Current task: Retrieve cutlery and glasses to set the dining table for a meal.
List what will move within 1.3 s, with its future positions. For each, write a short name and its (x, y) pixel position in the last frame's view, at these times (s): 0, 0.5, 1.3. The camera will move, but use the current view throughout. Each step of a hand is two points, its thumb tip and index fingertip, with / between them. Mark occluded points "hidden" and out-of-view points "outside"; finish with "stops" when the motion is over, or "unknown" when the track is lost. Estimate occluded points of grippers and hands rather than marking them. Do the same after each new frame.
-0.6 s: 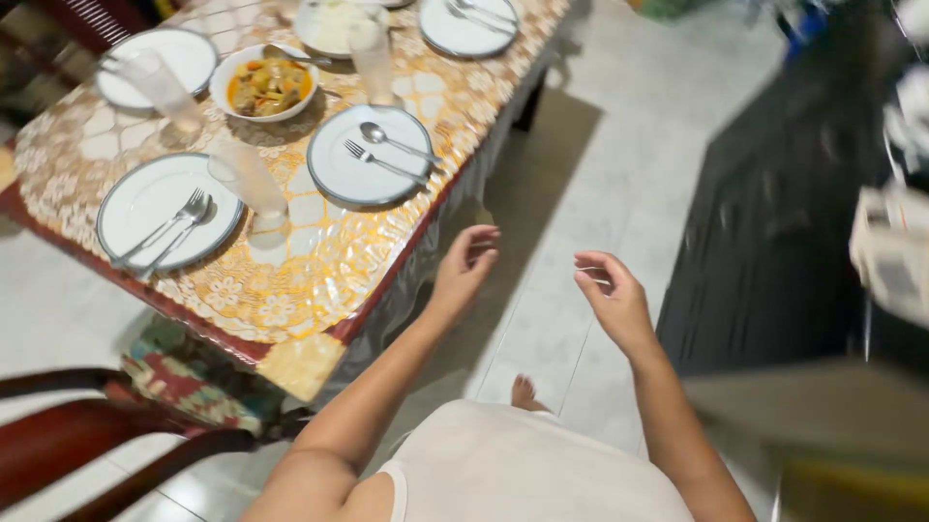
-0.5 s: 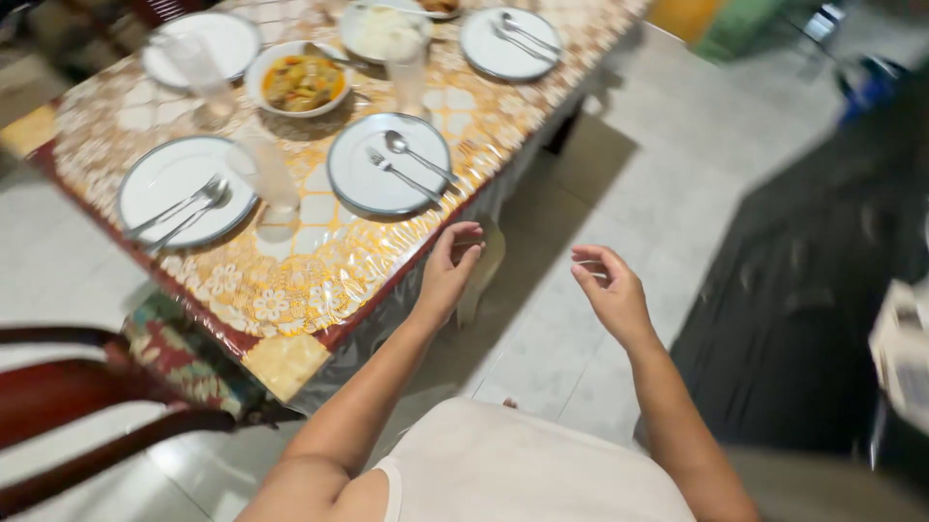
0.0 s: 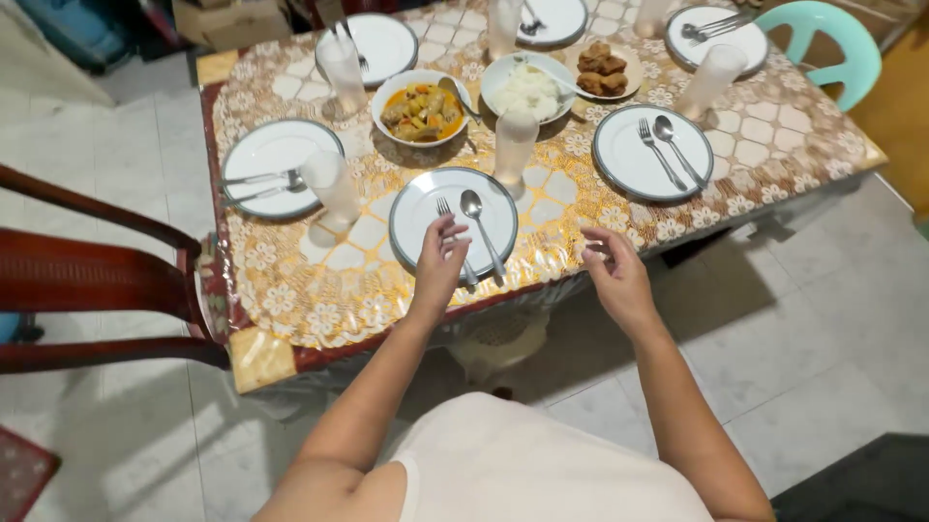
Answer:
left hand: (467, 241)/(456, 217) (522, 190)/(511, 173) (567, 140)/(556, 128)
right hand: (585, 251)/(584, 232) (624, 156)/(619, 142) (647, 106)/(639, 90)

